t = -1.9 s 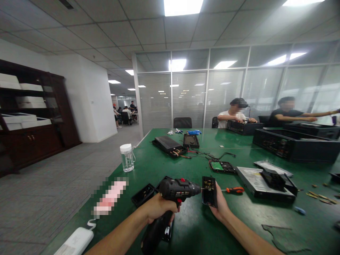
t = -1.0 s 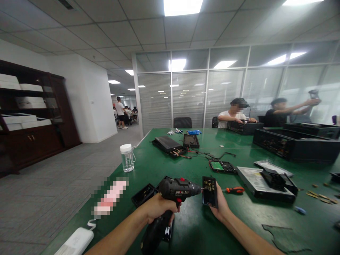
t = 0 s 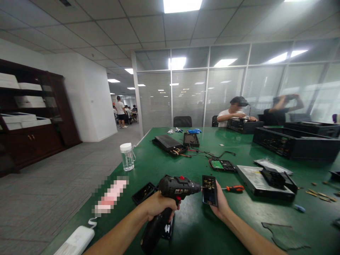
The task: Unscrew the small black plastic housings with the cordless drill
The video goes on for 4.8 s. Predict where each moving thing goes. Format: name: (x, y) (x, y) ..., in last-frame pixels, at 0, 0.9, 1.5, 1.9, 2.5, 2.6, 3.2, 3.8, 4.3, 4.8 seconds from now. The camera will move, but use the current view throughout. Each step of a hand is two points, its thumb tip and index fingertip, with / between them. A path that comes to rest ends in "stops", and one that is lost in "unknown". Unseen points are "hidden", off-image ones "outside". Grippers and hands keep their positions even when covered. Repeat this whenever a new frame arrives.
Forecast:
left hand: (176, 209)/(180, 209) (175, 208)/(180, 208) (174, 208)/(179, 207) (173, 206)/(177, 206) (169, 203)/(174, 203) (169, 203)/(174, 203) (172, 205)/(176, 205) stops

